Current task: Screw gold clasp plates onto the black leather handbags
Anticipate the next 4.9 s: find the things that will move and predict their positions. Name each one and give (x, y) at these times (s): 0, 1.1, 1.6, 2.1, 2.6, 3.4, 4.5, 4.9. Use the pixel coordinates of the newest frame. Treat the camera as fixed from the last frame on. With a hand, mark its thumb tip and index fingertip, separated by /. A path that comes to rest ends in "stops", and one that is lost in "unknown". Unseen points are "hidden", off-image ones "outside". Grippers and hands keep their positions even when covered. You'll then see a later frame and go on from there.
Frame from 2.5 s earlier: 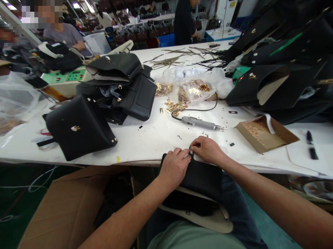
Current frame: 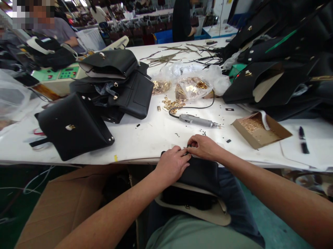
black leather handbag: (191, 182) (195, 174) (193, 171) (193, 177) (194, 179) (193, 181) (193, 178) (194, 177)
gold clasp plate: (229, 109) (229, 109) (226, 108) (222, 106) (224, 109) (188, 150) (188, 147) (188, 147)
left hand: (188, 164)/(191, 158) (185, 162)/(191, 155) (181, 162)/(191, 154) (187, 162)/(191, 155) (189, 165)/(192, 156) stops
right hand: (189, 149)/(189, 147) (195, 140)/(192, 138) (223, 110)/(225, 107) (223, 113)/(225, 110) (224, 108)/(223, 105) (188, 146)/(188, 147) (192, 144)/(191, 147) (192, 145)/(190, 148)

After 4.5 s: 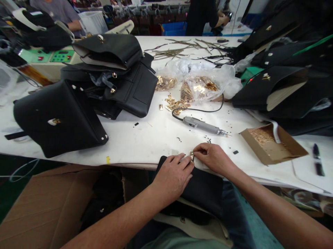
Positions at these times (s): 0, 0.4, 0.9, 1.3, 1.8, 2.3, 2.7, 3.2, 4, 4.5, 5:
grey electric screwdriver: (202, 126) (202, 126) (202, 126) (202, 126) (208, 115) (260, 102) (263, 100) (263, 99) (216, 139) stops
right hand: (196, 153)/(194, 155) (196, 154)/(194, 156) (196, 154)/(194, 156) (200, 145)/(198, 147) (209, 121)/(209, 120) (244, 101)/(244, 108) (251, 93)/(249, 100) (248, 92)/(248, 100) (201, 135)/(203, 140) stops

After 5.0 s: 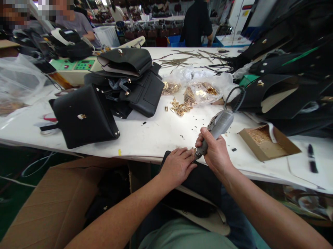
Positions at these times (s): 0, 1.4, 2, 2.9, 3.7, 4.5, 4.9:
grey electric screwdriver: (215, 132) (200, 123) (204, 123) (202, 137) (203, 138) (199, 142) (197, 142)
black leather handbag: (196, 187) (196, 184) (195, 183) stops
right hand: (202, 129)/(203, 134) (188, 129)/(190, 134) (190, 126)/(193, 132) (194, 141)/(197, 144) (193, 140)/(195, 145) (198, 150)/(198, 147) (197, 150)/(198, 148)

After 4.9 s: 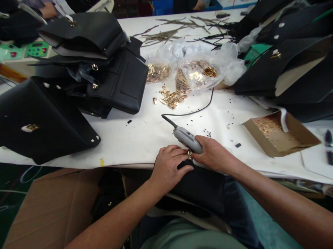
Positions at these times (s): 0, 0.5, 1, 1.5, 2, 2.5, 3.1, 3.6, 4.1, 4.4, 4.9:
grey electric screwdriver: (194, 144) (193, 143) (194, 143) (194, 144) (194, 144) (194, 144) (225, 125) (221, 127) (217, 127) (211, 127) (206, 131)
right hand: (194, 152)/(195, 150) (193, 154)/(193, 149) (192, 152)/(194, 149) (191, 153)/(194, 149) (192, 152)/(194, 150) (193, 154)/(194, 150) (205, 131)/(205, 131) (195, 129)/(200, 135) (193, 129)/(198, 136) (188, 132)/(194, 139) (185, 140)/(190, 146)

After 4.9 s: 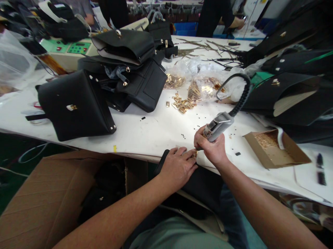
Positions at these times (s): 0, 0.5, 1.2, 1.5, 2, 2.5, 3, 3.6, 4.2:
grey electric screwdriver: (214, 131) (217, 130) (207, 128) (203, 127) (204, 127) (216, 130) (220, 129) (237, 124) (234, 133)
left hand: (197, 166)/(197, 160) (197, 166)/(197, 160) (197, 166)/(196, 160) (197, 166)/(197, 160) (197, 167)/(197, 159) (197, 166)/(197, 160) (198, 166)/(198, 159) (198, 166)/(197, 159) (197, 166)/(200, 148)
right hand: (196, 136)/(198, 142) (197, 132)/(200, 138) (190, 134)/(196, 140) (188, 135)/(194, 141) (188, 135)/(194, 141) (197, 136)/(201, 142) (199, 134)/(203, 140) (225, 121)/(224, 131) (234, 123)/(228, 131)

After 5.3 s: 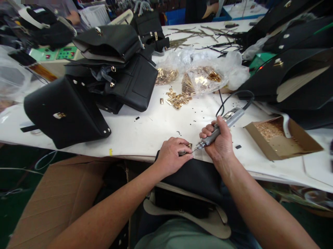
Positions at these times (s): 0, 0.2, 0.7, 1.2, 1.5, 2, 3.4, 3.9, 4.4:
left hand: (191, 156)/(192, 154) (191, 155)/(193, 153) (191, 153)/(193, 152) (191, 154)/(193, 153) (191, 154)/(193, 154) (191, 158)/(191, 143) (191, 157)/(191, 150) (187, 152)/(193, 144) (189, 153)/(196, 144)
right hand: (221, 115)/(215, 125) (222, 115)/(217, 126) (221, 116)/(218, 126) (221, 117)/(218, 126) (220, 118)/(217, 127) (226, 116)/(221, 126) (223, 120)/(218, 128) stops

